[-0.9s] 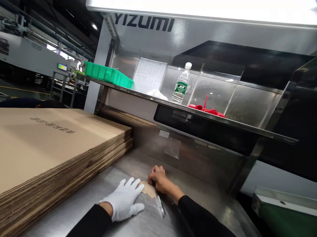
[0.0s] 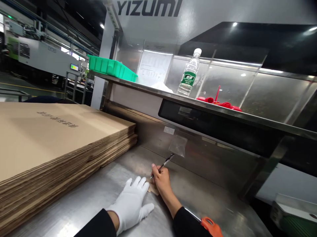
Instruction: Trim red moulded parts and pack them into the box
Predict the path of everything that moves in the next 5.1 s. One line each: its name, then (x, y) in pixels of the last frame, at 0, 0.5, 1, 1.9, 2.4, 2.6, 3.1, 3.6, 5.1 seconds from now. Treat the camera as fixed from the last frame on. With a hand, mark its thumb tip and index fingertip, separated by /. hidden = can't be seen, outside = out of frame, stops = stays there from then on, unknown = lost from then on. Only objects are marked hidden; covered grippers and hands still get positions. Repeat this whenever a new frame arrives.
black pen: (164, 165) (163, 165) (162, 166) (166, 167) (153, 186) (147, 181) (129, 160) (130, 158) (127, 159)
small cardboard scrap: (153, 188) (151, 187) (149, 187) (151, 186) (143, 178) (142, 174) (135, 154) (136, 153) (133, 153)
left hand: (153, 206)/(149, 184) (152, 206)/(151, 184) (152, 206)/(150, 185) (152, 205)/(150, 184) (138, 181)/(143, 176) (134, 175)/(139, 168) (119, 169)/(124, 161) (127, 171)/(127, 165) (128, 174)/(127, 167)
right hand: (151, 164)/(151, 175) (149, 167)/(151, 176) (149, 168)/(151, 176) (153, 164)/(153, 173) (147, 174)/(147, 173) (146, 174)/(147, 173) (138, 157)/(141, 155) (139, 154)/(142, 150) (136, 158)/(137, 154)

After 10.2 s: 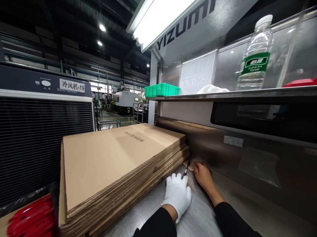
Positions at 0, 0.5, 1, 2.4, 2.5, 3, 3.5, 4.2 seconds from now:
right hand: (195, 167)/(195, 164) (193, 168)/(194, 165) (194, 169)/(195, 170) stops

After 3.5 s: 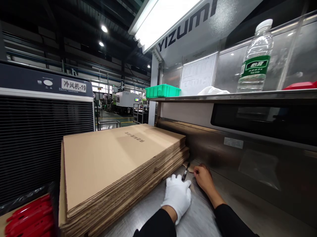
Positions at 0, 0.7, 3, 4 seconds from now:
small cardboard scrap: (191, 169) (190, 169) (191, 162) (191, 162)
left hand: (189, 190)/(191, 184) (190, 190)/(191, 183) (235, 213)/(233, 200) outside

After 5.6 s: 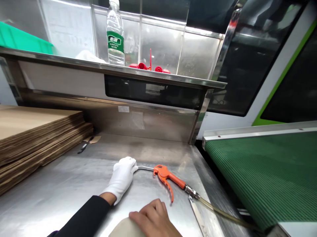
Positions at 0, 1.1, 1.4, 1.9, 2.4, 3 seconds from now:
grey half-round pad: (126, 230) (149, 211) (145, 224) (148, 220) (144, 224) (128, 236)
right hand: outside/(127, 215) (156, 223)/(153, 188) outside/(140, 198) outside/(148, 193) outside/(133, 200) (160, 198)/(152, 180)

